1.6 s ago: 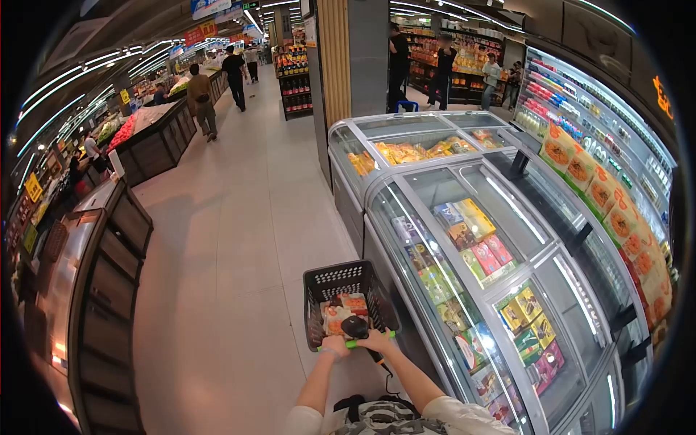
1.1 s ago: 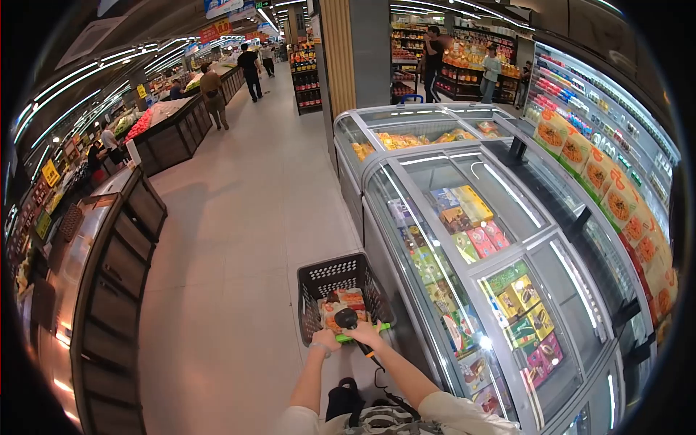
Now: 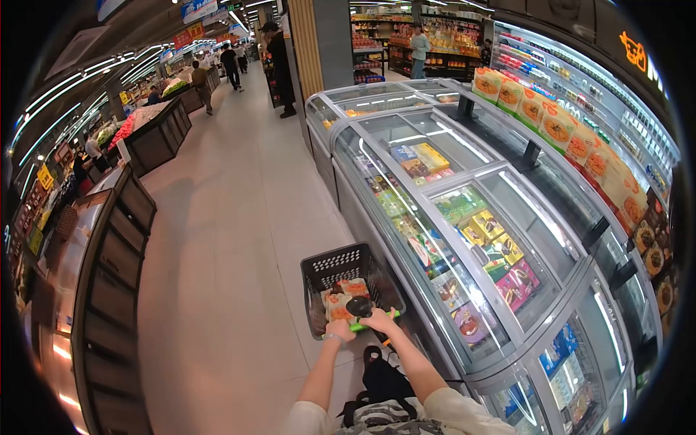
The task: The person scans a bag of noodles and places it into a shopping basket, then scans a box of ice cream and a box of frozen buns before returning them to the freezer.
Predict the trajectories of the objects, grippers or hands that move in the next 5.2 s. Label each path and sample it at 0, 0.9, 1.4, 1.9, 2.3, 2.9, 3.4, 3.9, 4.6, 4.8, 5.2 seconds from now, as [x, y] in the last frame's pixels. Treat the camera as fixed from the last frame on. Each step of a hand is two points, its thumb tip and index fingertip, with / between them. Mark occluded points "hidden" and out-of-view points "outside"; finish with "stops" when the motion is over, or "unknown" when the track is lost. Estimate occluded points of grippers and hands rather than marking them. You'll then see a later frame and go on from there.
black shopping basket with green handle: [348, 291] [376, 355] [398, 389] [413, 415] outside outside outside outside hidden hidden hidden
black handheld barcode scanner: [361, 309] [390, 376] [416, 403] [429, 424] outside outside outside outside hidden hidden hidden
left hand: [352, 334]/[346, 331] [382, 400]/[375, 393] [408, 426]/[400, 421] outside outside outside outside outside unknown
right hand: [359, 323]/[364, 319] [389, 390]/[390, 376] [415, 419]/[414, 405] outside/[427, 425] outside outside outside outside unknown

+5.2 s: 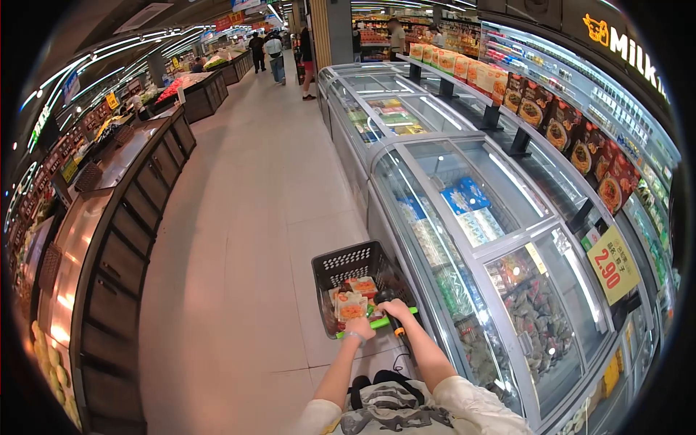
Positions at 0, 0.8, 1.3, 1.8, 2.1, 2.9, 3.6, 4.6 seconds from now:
black shopping basket with green handle: [358, 286] [375, 299] [382, 305] [384, 305] [385, 304] [377, 307] [368, 307] [373, 296]
black handheld barcode scanner: [385, 300] [388, 319] [390, 321] [388, 321] [387, 321] [389, 322] [385, 315] [389, 308]
left hand: [370, 331]/[365, 328] [378, 349]/[370, 344] [386, 353]/[375, 343] [391, 349]/[382, 340] [391, 348]/[383, 340] [393, 348]/[386, 341] [389, 344]/[384, 340] [388, 336]/[381, 330]
right hand: [379, 308]/[386, 313] [382, 330]/[384, 325] [386, 332]/[384, 326] [385, 333]/[388, 331] [383, 332]/[387, 329] [386, 333]/[387, 330] [382, 326]/[384, 327] [387, 319]/[389, 320]

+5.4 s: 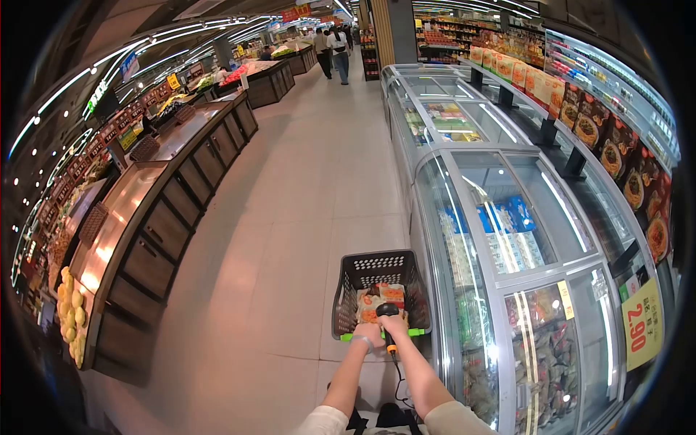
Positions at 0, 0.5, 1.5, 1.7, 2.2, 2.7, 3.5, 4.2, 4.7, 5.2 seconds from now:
black shopping basket with green handle: [381, 295] [373, 269] [369, 199] [373, 189] [374, 161] [362, 146] [356, 130] [352, 120] [354, 118] [357, 112]
black handheld barcode scanner: [387, 312] [386, 284] [387, 211] [384, 197] [380, 164] [374, 157] [369, 141] [364, 123] [360, 123] [359, 115]
left hand: [382, 340]/[376, 333] [379, 309]/[373, 307] [375, 230]/[373, 229] [377, 220]/[372, 215] [375, 187]/[371, 186] [369, 162]/[368, 163] [364, 143]/[364, 144] [360, 133]/[359, 134] [356, 131]/[354, 132] [356, 125]/[354, 126]
right hand: [380, 322]/[386, 325] [378, 291]/[384, 295] [380, 215]/[386, 222] [379, 199]/[384, 207] [374, 165]/[381, 172] [370, 152]/[376, 160] [366, 136]/[370, 142] [360, 123]/[364, 129] [356, 123]/[361, 129] [355, 115]/[359, 120]

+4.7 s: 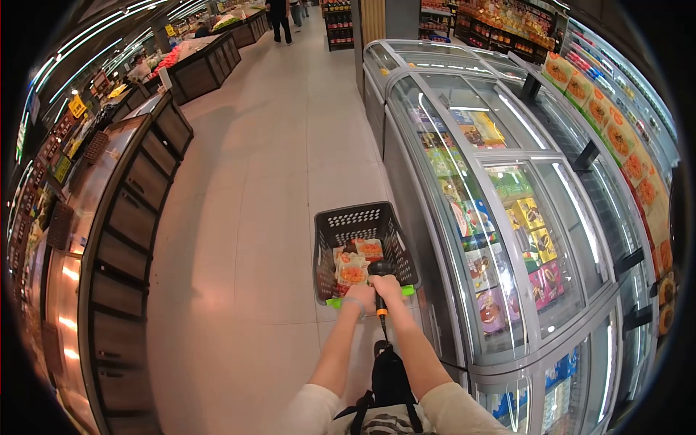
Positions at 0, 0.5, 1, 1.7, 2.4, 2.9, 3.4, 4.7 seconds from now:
black shopping basket with green handle: [362, 251] [364, 223] [358, 198] [337, 168] [352, 146] [357, 126] [348, 111] [337, 87]
black handheld barcode scanner: [380, 271] [374, 243] [368, 216] [365, 184] [353, 153] [352, 137] [347, 121] [341, 91]
left hand: [374, 305]/[368, 299] [370, 277]/[362, 272] [367, 246]/[361, 241] [356, 208]/[355, 206] [347, 175]/[346, 170] [347, 157]/[345, 155] [346, 138]/[343, 137] [339, 106]/[338, 106]
right hand: [371, 281]/[380, 283] [367, 252]/[373, 256] [361, 221]/[369, 228] [355, 183]/[365, 192] [345, 155]/[350, 159] [348, 144]/[350, 141] [344, 130]/[349, 125] [337, 95]/[343, 96]

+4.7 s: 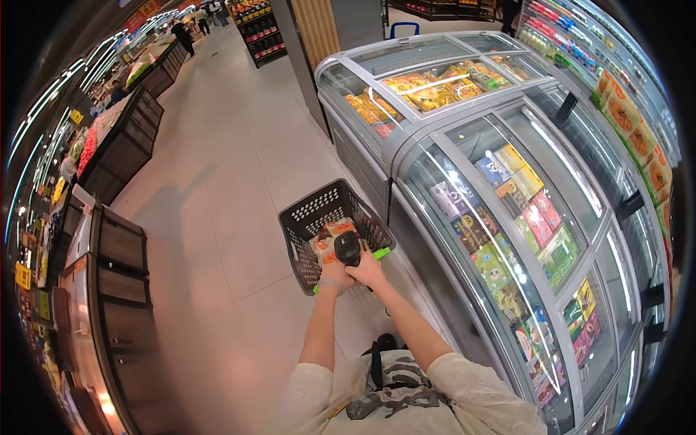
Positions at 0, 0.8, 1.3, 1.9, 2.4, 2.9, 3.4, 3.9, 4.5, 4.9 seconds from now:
black shopping basket with green handle: [333, 233] [308, 180] [299, 145] [269, 124] [256, 114] [266, 107] [280, 104] [290, 102] [305, 65] [305, 65]
black handheld barcode scanner: [348, 248] [319, 202] [298, 169] [282, 139] [271, 125] [265, 124] [334, 83] [415, 98] [413, 82] [399, 85]
left hand: [353, 277]/[349, 269] [326, 232]/[320, 228] [307, 197]/[301, 196] [287, 162]/[281, 161] [273, 146]/[270, 146] [268, 136]/[263, 136] [269, 135]/[264, 135] [277, 128]/[274, 129] [348, 48]/[349, 48] [397, 41]/[393, 38]
right hand: [347, 269]/[354, 256] [316, 214]/[324, 209] [296, 180]/[304, 178] [276, 145]/[285, 145] [265, 131]/[275, 130] [262, 129]/[267, 129] [331, 89]/[333, 91] [401, 102]/[405, 105] [400, 84]/[409, 85] [386, 85]/[396, 87]

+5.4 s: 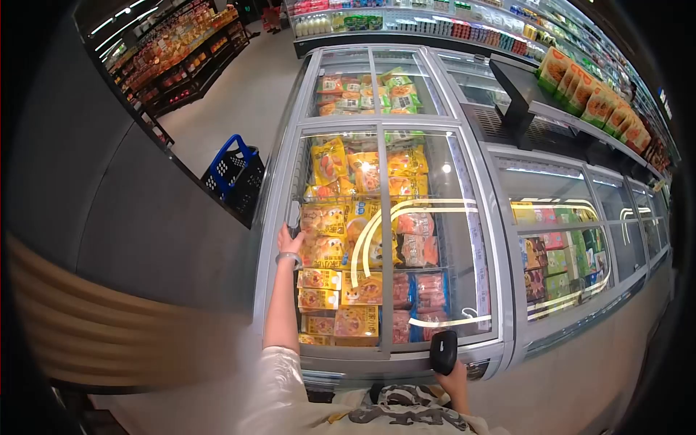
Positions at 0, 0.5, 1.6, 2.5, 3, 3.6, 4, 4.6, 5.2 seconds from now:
black handheld barcode scanner: [444, 352] [458, 348] [468, 349] [452, 341] [451, 348] [414, 399] [406, 406] [392, 410] [383, 409]
sliding glass freezer lid: [338, 234] [353, 234] [432, 234] stops
yellow frozen food carton: [318, 299] [318, 299] [318, 299] [318, 304] [326, 286] [344, 343] [321, 356] [336, 365] [348, 362]
left hand: [305, 233]/[282, 222] [324, 237]/[301, 223] [396, 255]/[398, 240] [318, 303]/[319, 291] [338, 295]/[321, 281] [314, 336]/[331, 321] [324, 343]/[346, 339] [341, 351]/[367, 352] [347, 357]/[379, 351]
right hand: [434, 370]/[443, 355] [445, 368]/[452, 356] [453, 367]/[462, 359] [437, 359]/[446, 349] [437, 369]/[445, 358] [404, 421]/[409, 406] [399, 428]/[402, 410] outside/[392, 413] [387, 432]/[385, 414]

